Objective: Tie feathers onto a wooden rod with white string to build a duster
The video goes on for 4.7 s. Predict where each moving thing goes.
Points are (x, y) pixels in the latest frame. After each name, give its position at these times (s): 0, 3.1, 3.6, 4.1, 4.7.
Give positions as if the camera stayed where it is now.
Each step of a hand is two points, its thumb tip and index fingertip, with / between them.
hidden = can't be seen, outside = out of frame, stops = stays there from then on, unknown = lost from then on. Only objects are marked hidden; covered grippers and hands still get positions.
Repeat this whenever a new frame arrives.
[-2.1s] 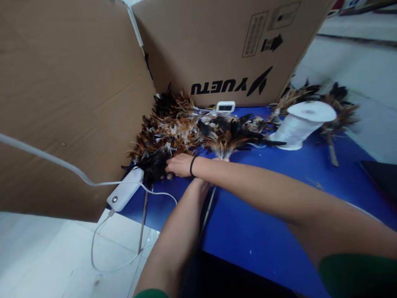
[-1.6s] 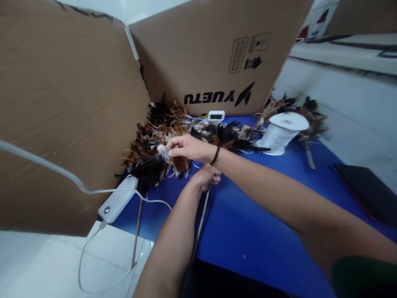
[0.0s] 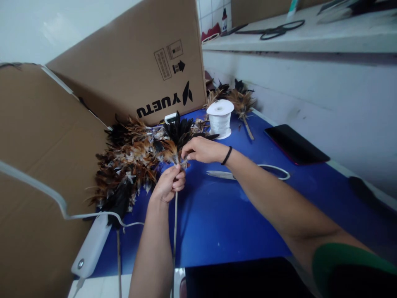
left hand: (182, 165)/(181, 172) (171, 168)/(175, 173) (173, 167)/(178, 172) (180, 168)/(183, 173) (184, 169)/(186, 177)
right hand: (189, 158)/(182, 160) (170, 168)/(176, 169) (177, 162)/(179, 160) (185, 164)/(184, 164) (188, 165)/(183, 165)

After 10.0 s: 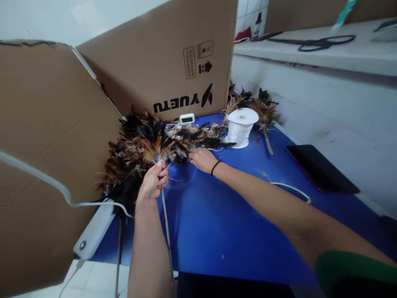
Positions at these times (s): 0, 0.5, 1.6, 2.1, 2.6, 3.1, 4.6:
wooden rod with feather head: (158, 158) (166, 161) (173, 164) (180, 166) (185, 168) (197, 168) (190, 191)
white string: (191, 172) (206, 170) (192, 169) (192, 164) (196, 166) (205, 165) (199, 192)
left hand: (165, 161)/(164, 168) (172, 163)/(171, 169) (178, 165)/(178, 171) (185, 166)/(184, 173) (192, 169)/(189, 176) (206, 175)/(200, 183) (195, 198)/(186, 210)
right hand: (191, 161)/(192, 161) (217, 165)/(217, 162) (198, 167)/(197, 169) (197, 161)/(202, 162) (201, 160)/(204, 160) (207, 154)/(210, 154) (203, 188)/(206, 191)

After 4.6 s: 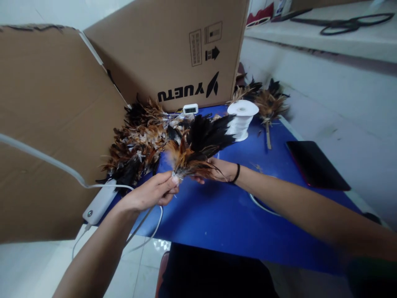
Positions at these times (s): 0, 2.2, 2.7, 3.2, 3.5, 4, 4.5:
wooden rod with feather head: (179, 173) (177, 177) (177, 167) (181, 164) (182, 163) (184, 160) (186, 159)
white string: (188, 175) hidden (216, 151) stops
left hand: (181, 178)/(174, 188) (180, 183)/(173, 195) (183, 170)/(178, 178) unknown

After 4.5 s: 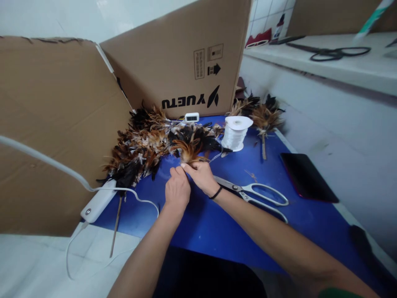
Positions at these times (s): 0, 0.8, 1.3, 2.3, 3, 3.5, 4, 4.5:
wooden rod with feather head: (185, 163) (184, 168) (182, 171) (183, 174) (186, 175) stops
left hand: (180, 174)/(181, 174) (178, 171)/(178, 177) (179, 175)/(178, 179) (180, 174)/(180, 177) (185, 176)/(183, 179) (187, 181)/(187, 180) (187, 181)/(190, 180) (187, 181)/(190, 182)
right hand: (183, 164)/(192, 175) (183, 165)/(193, 173) (181, 171)/(188, 179) (184, 172)/(191, 180) (187, 175)/(191, 181) (190, 180)/(191, 184) (192, 180)/(192, 185) (193, 178)/(192, 182)

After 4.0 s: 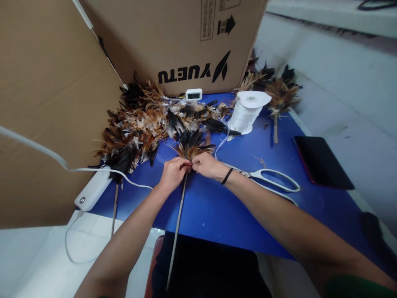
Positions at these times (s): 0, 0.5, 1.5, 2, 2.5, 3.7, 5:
white string: (218, 147) (221, 147) (203, 149) (202, 149) (214, 140) (219, 133) (219, 134)
left hand: (189, 167)/(192, 166) (189, 167)/(192, 168) (187, 165)/(187, 165) (187, 166)/(186, 166) (187, 171)/(185, 166) (190, 172)/(192, 174) (190, 175)/(192, 176)
right hand: (195, 166)/(194, 171) (195, 164)/(194, 169) (194, 167)/(192, 171) (188, 170)/(189, 173) (192, 160)/(186, 161) stops

